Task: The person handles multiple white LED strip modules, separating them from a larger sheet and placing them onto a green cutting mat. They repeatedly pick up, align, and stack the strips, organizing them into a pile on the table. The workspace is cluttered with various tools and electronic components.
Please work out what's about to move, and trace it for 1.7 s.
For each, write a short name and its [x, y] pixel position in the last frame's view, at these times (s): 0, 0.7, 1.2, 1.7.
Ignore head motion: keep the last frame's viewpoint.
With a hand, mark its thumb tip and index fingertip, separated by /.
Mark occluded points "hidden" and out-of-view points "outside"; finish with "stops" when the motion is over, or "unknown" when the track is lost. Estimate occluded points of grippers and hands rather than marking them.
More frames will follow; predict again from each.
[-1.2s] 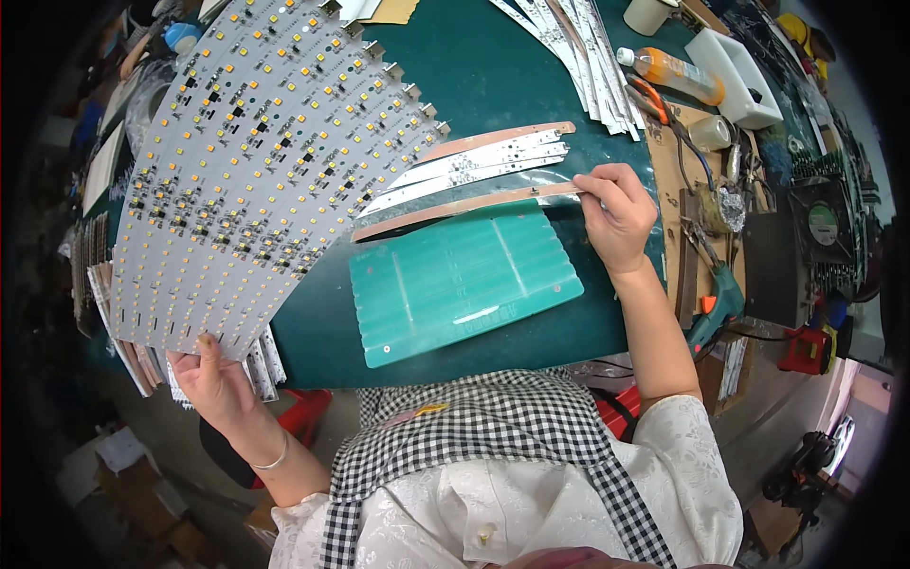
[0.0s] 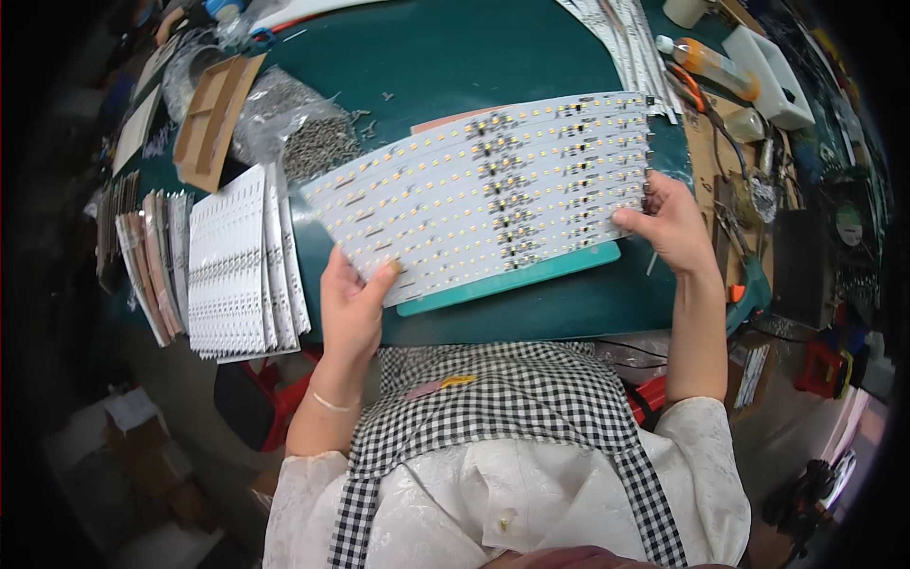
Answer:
large white LED strip panel: [486, 193] [518, 207] [499, 184] [507, 190]
left hand: [396, 260]/[376, 224] [417, 273]/[403, 241] [415, 250]/[399, 215] [413, 245]/[403, 210]
right hand: [614, 216]/[609, 183] [640, 224]/[640, 204] [621, 217]/[609, 185] [621, 237]/[612, 213]

